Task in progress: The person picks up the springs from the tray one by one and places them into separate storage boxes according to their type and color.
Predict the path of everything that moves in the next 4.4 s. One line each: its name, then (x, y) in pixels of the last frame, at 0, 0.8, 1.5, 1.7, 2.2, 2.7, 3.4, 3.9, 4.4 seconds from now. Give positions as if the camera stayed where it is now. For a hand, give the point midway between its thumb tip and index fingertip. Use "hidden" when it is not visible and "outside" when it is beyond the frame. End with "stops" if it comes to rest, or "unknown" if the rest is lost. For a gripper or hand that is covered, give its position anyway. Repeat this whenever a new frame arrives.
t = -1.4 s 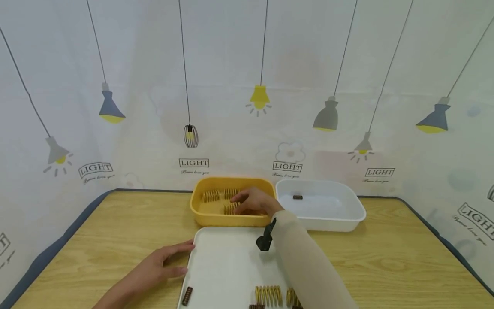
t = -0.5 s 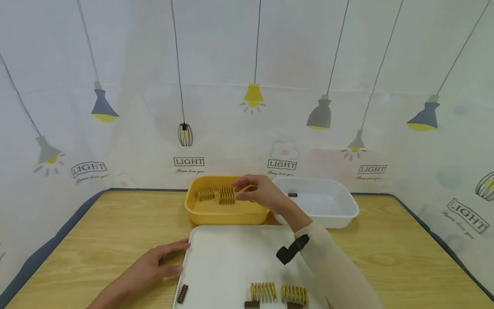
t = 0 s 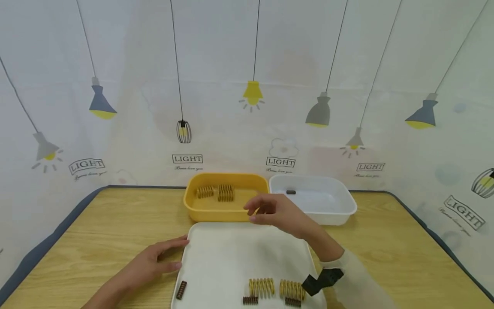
large gold spring: (292, 289) (292, 289) (292, 289) (292, 289) (291, 279) (291, 274) (293, 275) (290, 254) (272, 226)
right hand: (249, 213) (280, 248) (295, 274) (294, 275) (292, 270) (292, 267) (292, 268) (290, 249) (273, 223)

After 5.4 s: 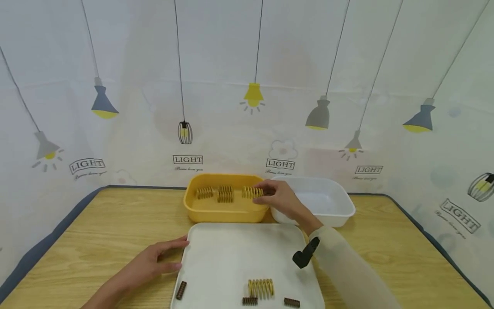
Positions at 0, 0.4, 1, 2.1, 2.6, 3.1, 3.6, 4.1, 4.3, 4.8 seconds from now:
large gold spring: (252, 192) (251, 191) (247, 191) (210, 204) (208, 205) (203, 200) stops
right hand: (254, 193) (251, 191) (248, 192) (215, 205) (216, 204) (217, 202) (214, 197) (223, 188) (234, 188) (263, 215)

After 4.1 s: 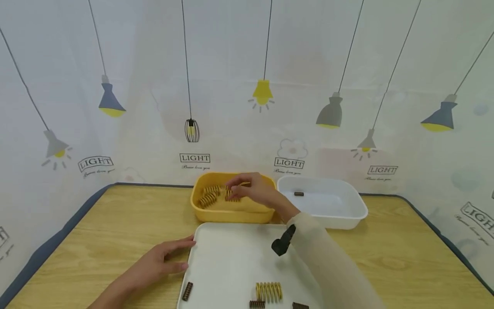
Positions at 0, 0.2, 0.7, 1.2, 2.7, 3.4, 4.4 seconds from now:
small brown spring: (300, 306) (300, 306) (300, 306) (300, 306) (300, 306) (301, 306) (310, 286)
right hand: (230, 187) (241, 188) (272, 216) (297, 252) (301, 294) (301, 298) (310, 278)

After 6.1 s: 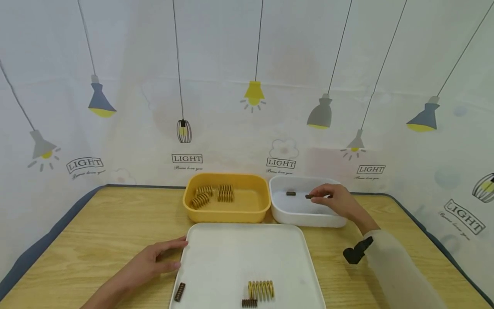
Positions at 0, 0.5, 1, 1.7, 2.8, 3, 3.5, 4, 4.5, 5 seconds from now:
small brown spring: (310, 196) (308, 194) (304, 200) (299, 193) stops
right hand: (309, 195) (306, 194) (303, 201) (307, 195) (264, 230) (264, 241) (266, 264) (264, 277) (264, 281) (263, 282)

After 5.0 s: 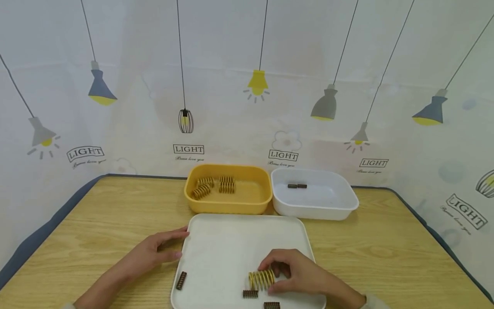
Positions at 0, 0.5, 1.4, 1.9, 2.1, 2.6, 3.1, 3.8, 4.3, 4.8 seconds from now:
large gold spring: (262, 278) (262, 273) (264, 214) (258, 195) (255, 194) (248, 189) (246, 189) (234, 189) (229, 194) (228, 195)
right hand: (264, 274) (264, 268) (265, 213) (259, 196) (256, 194) (249, 188) (247, 188) (236, 188) (231, 192) (233, 191)

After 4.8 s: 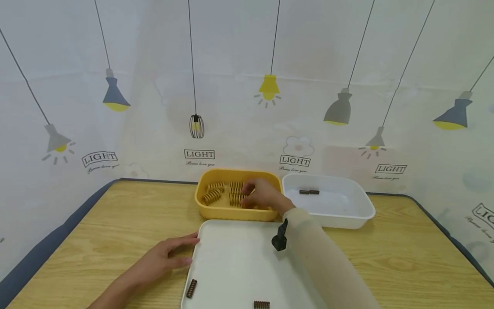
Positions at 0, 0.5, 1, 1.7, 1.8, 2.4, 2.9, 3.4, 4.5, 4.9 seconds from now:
small brown spring: (191, 288) (191, 288) (191, 288) (191, 288) (191, 288) (191, 288) (191, 289) (204, 286) (206, 287) (210, 268)
right hand: (243, 196) (243, 195) (247, 187) (233, 206) (227, 213) (202, 264) (195, 280) (206, 275) (210, 280) (214, 263)

